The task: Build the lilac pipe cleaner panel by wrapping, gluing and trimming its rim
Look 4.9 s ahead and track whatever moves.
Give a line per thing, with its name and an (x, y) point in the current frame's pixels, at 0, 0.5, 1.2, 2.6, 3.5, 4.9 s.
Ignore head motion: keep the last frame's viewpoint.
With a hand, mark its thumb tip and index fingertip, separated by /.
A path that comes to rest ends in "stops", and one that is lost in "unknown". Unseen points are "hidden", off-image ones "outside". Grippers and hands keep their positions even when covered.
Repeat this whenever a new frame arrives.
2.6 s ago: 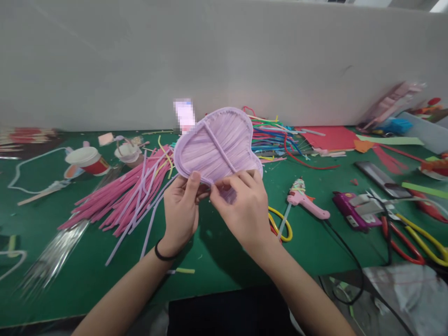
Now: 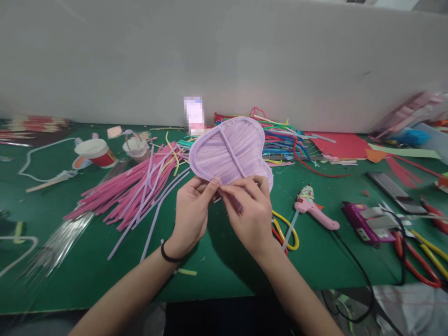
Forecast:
left hand: (224, 180)/(219, 181) (218, 186)/(217, 197) (222, 187)/(220, 200) (220, 181)/(217, 180) (215, 178)/(214, 189) (212, 173)/(207, 175)
right hand: (227, 192)/(220, 188) (203, 176)/(204, 175) (207, 181)/(207, 175) (221, 191)/(221, 195) (222, 187)/(222, 191) (217, 208)/(212, 197)

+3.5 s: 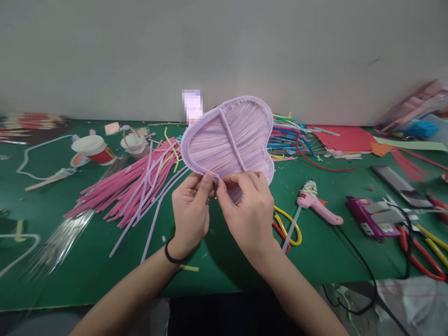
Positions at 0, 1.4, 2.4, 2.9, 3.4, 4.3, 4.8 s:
lilac butterfly-shaped pipe cleaner panel: (232, 145) (225, 149) (217, 178) (230, 188) stops
left hand: (216, 173)/(215, 184) (212, 168)/(207, 170) (206, 187)/(204, 178) (213, 197)/(215, 181) (215, 201)/(215, 182) (214, 198)/(216, 183) (216, 206)/(215, 184)
right hand: (222, 182)/(222, 187) (218, 205)/(213, 193) (230, 216)/(224, 217) (225, 215)/(220, 214) (225, 210)/(216, 214) (225, 211)/(215, 213) (223, 214)/(215, 214)

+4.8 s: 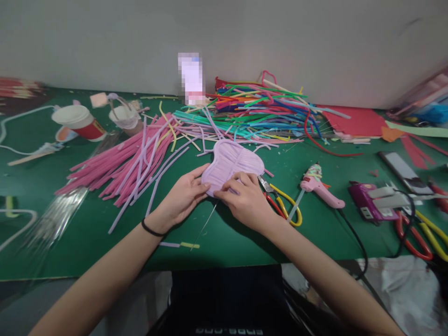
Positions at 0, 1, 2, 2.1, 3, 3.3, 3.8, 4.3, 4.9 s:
lilac butterfly-shaped pipe cleaner panel: (231, 168) (230, 169) (220, 142) (220, 140) (213, 136) (214, 145) (206, 138) (208, 135) (207, 142)
left hand: (217, 186)/(215, 165) (217, 187)/(217, 166) (213, 175)/(194, 143) (214, 176)/(194, 141) (190, 163)/(189, 179) (179, 156)/(182, 175) (193, 162)/(191, 177) (197, 169)/(196, 163) (195, 166)/(194, 160)
right hand: (224, 194)/(214, 195) (226, 195)/(217, 196) (209, 175)/(205, 179) (211, 175)/(208, 179) (212, 187)/(213, 186) (226, 193)/(226, 197) (210, 172)/(208, 173) (201, 170)/(196, 170) (203, 178)/(193, 169)

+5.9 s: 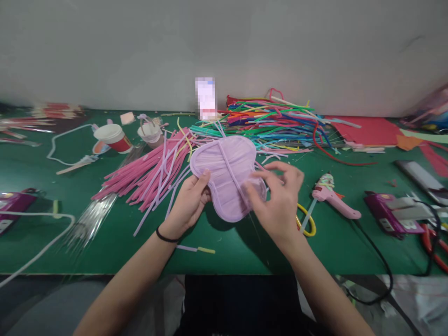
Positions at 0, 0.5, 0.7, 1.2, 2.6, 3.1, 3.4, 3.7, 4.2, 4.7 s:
lilac butterfly-shaped pipe cleaner panel: (228, 174) (220, 157) (218, 156) (220, 152) (224, 162) (232, 160) (230, 173) (238, 196) (231, 181) (241, 169)
left hand: (215, 170)/(218, 175) (205, 167)/(210, 171) (201, 166)/(209, 170) (219, 179)/(215, 180) (206, 173)/(186, 151) (212, 181)/(196, 158) (198, 165)/(202, 161) (208, 167)/(207, 164) (207, 167)/(206, 167) (224, 182)/(221, 180)
right hand: (245, 184)/(249, 176) (222, 194)/(222, 197) (220, 194)/(219, 195) (222, 188)/(223, 191) (199, 170)/(198, 163) (200, 162)/(198, 166) (209, 168)/(202, 170) (244, 175)/(251, 159) (252, 165)/(254, 160) (262, 162)/(256, 169)

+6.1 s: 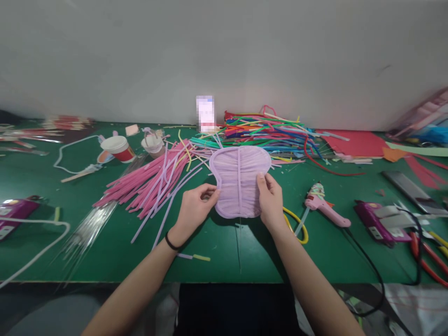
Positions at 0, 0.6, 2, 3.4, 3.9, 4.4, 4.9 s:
lilac butterfly-shaped pipe cleaner panel: (239, 179) (241, 179) (231, 184) (235, 181) (224, 174) (228, 173) (227, 168)
left hand: (221, 193)/(220, 193) (216, 186)/(216, 200) (213, 194)/(209, 205) (223, 190)/(212, 207) (219, 184)/(223, 190) (226, 196)/(227, 192) (225, 205)/(226, 186)
right hand: (259, 174)/(255, 183) (260, 173)/(257, 183) (251, 178)/(250, 191) (257, 175)/(249, 181) (227, 209)/(226, 208) (225, 211)/(221, 211) (255, 197)/(261, 201)

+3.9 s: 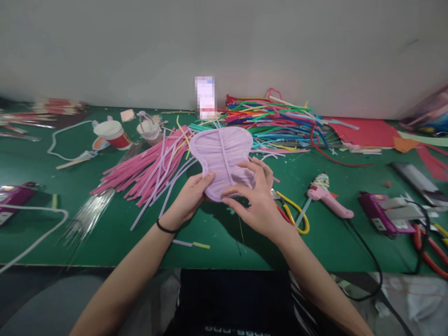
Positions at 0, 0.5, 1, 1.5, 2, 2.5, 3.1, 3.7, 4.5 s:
lilac butterfly-shaped pipe cleaner panel: (225, 162) (228, 162) (227, 156) (217, 131) (218, 129) (220, 139) (220, 138) (220, 144) (221, 155)
left hand: (219, 174)/(223, 180) (226, 185)/(227, 182) (225, 195)/(226, 175) (231, 197)/(225, 179) (233, 198)/(226, 179) (230, 193)/(222, 171) (228, 190)/(223, 170) (217, 174)/(225, 182) (209, 169)/(202, 181)
right hand: (227, 199)/(226, 198) (225, 201)/(221, 201) (257, 187)/(264, 191) (241, 197)/(245, 193) (236, 196)/(241, 196) (235, 197)/(238, 194) (238, 191)/(237, 191) (237, 183)/(237, 190) (226, 187)/(226, 185)

